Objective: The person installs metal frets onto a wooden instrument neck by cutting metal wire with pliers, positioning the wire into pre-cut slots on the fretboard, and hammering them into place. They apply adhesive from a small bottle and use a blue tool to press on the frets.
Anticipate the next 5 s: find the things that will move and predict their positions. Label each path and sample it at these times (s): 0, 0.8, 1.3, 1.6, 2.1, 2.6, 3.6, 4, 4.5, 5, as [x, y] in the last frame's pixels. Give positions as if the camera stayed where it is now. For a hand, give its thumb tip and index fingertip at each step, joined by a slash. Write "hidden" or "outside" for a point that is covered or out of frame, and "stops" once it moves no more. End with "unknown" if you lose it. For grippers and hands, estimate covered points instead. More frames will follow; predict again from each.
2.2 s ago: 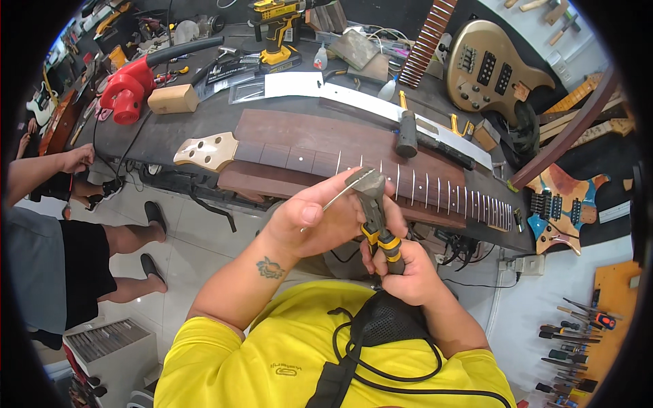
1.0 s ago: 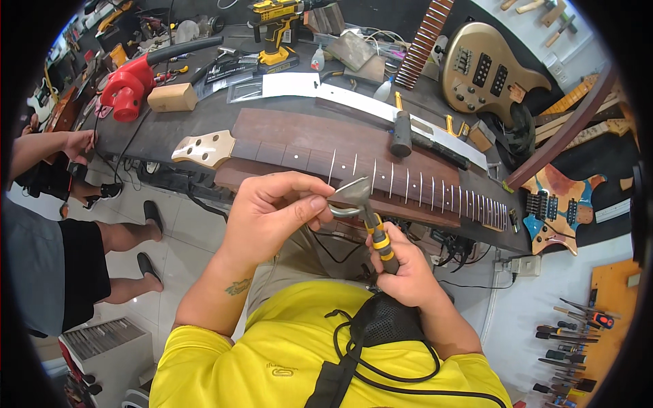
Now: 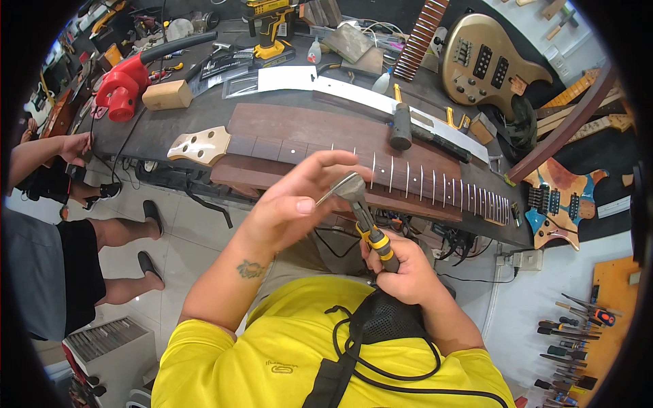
yellow and grey handled pliers: [367, 222] [366, 230] [380, 232] [371, 230] [388, 220] [383, 223] [375, 226] [373, 227] [372, 235] [453, 118]
silver fret wire piece: [336, 188] [338, 202] [351, 193] [358, 188] [369, 179] [361, 183] [333, 205] [334, 208] [337, 206] [313, 188]
left hand: [313, 197]/[353, 158] [308, 232]/[372, 201] [353, 203]/[373, 185] [348, 175]/[362, 162] [348, 187]/[353, 181] [344, 189]/[347, 181] [312, 224]/[386, 199] [319, 233]/[384, 202] [313, 226]/[314, 216] [309, 204]/[311, 202]
right hand: [380, 275]/[381, 266] [377, 286]/[376, 279] [389, 287]/[391, 279] [385, 290]/[387, 281] [393, 275]/[395, 268] [392, 273]/[391, 265] [385, 281]/[382, 274] [382, 285]/[375, 276] [394, 271]/[384, 257] [471, 145]/[468, 133]

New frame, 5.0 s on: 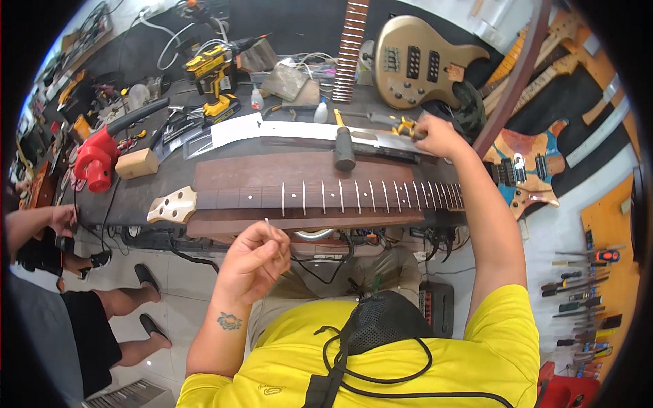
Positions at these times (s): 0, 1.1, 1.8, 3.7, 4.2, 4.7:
black rubber mallet: [359, 149] [359, 149] [359, 149] [309, 156] [299, 165] [298, 171]
silver fret wire piece: [269, 225] [249, 200] [244, 198] [240, 202] stops
left hand: [270, 240]/[271, 237] [234, 237]/[240, 230] [253, 220]/[261, 204] [256, 220]/[266, 204] stops
right hand: [421, 144]/[416, 134] [277, 215]/[275, 176] [275, 215]/[275, 178] [345, 187]/[311, 143] [326, 202]/[294, 162] [328, 204]/[294, 161]

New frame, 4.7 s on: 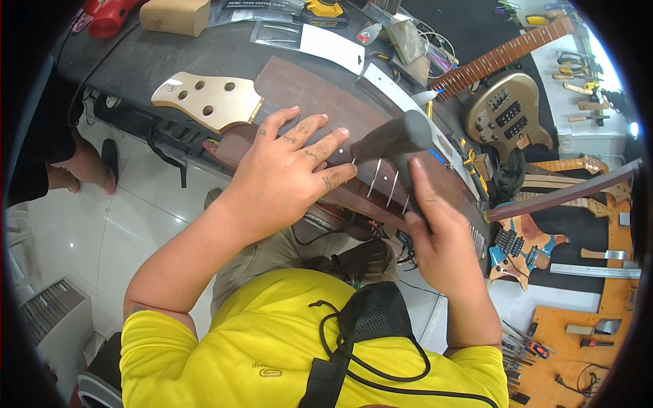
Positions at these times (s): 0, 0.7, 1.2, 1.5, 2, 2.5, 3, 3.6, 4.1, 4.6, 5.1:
black rubber mallet: [399, 152] [394, 157] [394, 169] [390, 170] [413, 163] [417, 154] [417, 137] [416, 138] [404, 153] [394, 158] [390, 169]
left hand: [322, 171]/[345, 164] [312, 162]/[334, 134] [312, 163]/[335, 134] [311, 163]/[335, 134] [312, 162]/[335, 134] [312, 163]/[335, 134] [312, 161]/[334, 132] [312, 163]/[334, 134] [311, 163]/[333, 132] [327, 177]/[347, 132] [327, 174]/[342, 133]
right hand: [419, 209]/[424, 151] [416, 223]/[419, 164] [416, 227]/[421, 171] [410, 231]/[409, 176] [412, 227]/[418, 170] [412, 220]/[425, 162] [417, 206]/[435, 146] [418, 207]/[432, 149] [407, 225]/[411, 167] [411, 229]/[413, 170] [409, 237]/[409, 177]

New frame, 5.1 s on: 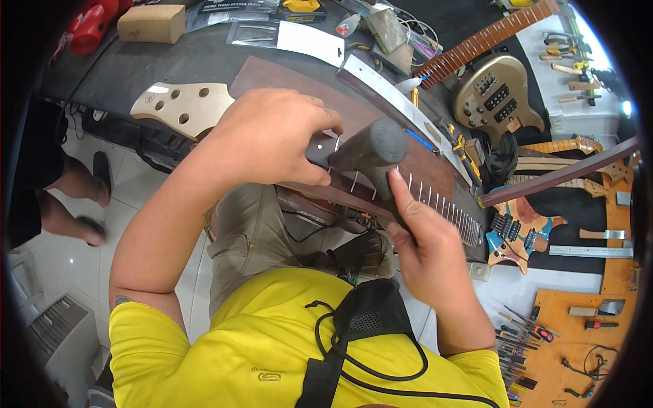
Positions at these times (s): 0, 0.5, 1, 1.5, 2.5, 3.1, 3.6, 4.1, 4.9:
yellow and grey handled pliers: [461, 149] [461, 149] [461, 149] [461, 149] [452, 210] [404, 232] [403, 229] [391, 250] [385, 235]
black rubber mallet: [374, 161] [379, 148] [438, 150] [444, 157] stops
silver fret wire piece: hidden hidden hidden hidden [391, 169] [426, 196] [418, 195] [398, 241] [464, 196]
left hand: [314, 170]/[327, 127] [310, 171]/[324, 125] [283, 54]/[285, 38] [245, 24]/[244, 23] [382, 176]/[386, 170] [425, 213]/[447, 205] [426, 220]/[433, 184] [430, 315]/[449, 261] [447, 214]/[454, 206]
right hand: [401, 229]/[396, 168] [409, 210]/[409, 152] [445, 176]/[448, 151] [472, 185]/[481, 168] [437, 251]/[441, 237] [403, 284]/[406, 267] [403, 279]/[407, 269] [383, 299]/[392, 293] [380, 292]/[381, 278]

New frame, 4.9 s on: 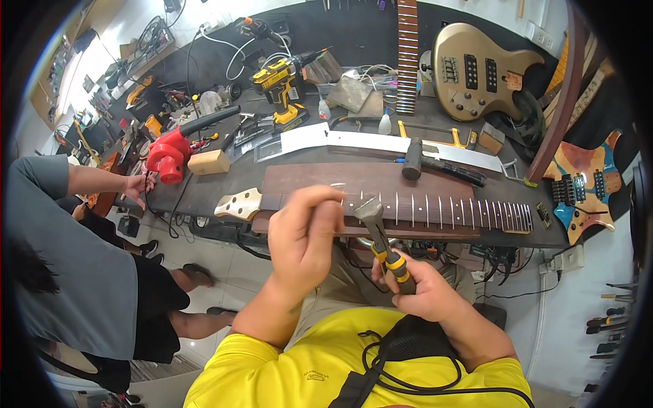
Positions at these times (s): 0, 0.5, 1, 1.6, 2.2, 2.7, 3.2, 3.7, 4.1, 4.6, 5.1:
yellow and grey handled pliers: [384, 248] [390, 241] [385, 247] [383, 256] [398, 237] [397, 240] [388, 248] [390, 255] [388, 248] [404, 246] [477, 148]
silver fret wire piece: [338, 186] [362, 205] [340, 224] [340, 235] [367, 204] [366, 208] [356, 216] [357, 223] [356, 215] [342, 225] [330, 234]
left hand: [322, 203]/[333, 196] [341, 215]/[347, 208] [329, 216]/[359, 195] [326, 242]/[384, 234] [333, 228]/[343, 217] [334, 230]/[345, 218] [330, 237]/[390, 215] [334, 248]/[387, 229] [337, 235]/[386, 213] [309, 252]/[317, 255] [324, 234]/[333, 235]
right hand: [394, 299]/[385, 284] [402, 290]/[385, 267] [401, 294]/[397, 285] [395, 303]/[394, 296] [408, 287]/[409, 277] [409, 290]/[405, 277] [402, 299]/[400, 289] [399, 303]/[389, 292] [402, 298]/[401, 287] [441, 267]/[429, 248] [494, 153]/[497, 137]

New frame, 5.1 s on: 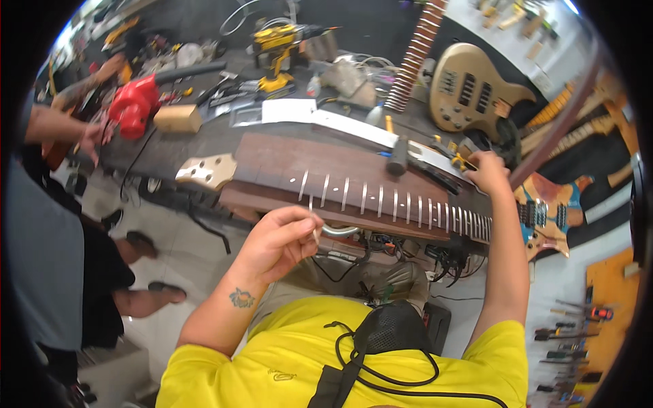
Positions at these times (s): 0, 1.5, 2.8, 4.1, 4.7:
yellow and grey handled pliers: [456, 158] [431, 151] stops
black rubber mallet: [411, 160] [411, 160] [419, 158] [311, 160] [313, 164]
silver fret wire piece: [313, 219] [279, 182] stops
left hand: [307, 219]/[316, 220] [259, 196]/[269, 178] [263, 197]/[278, 186] [269, 194]/[279, 184] [267, 189]/[271, 178]
right hand: [469, 167]/[475, 153] [288, 200]/[297, 165] [450, 173]/[452, 163] [347, 211]/[334, 167] [350, 216]/[340, 171]

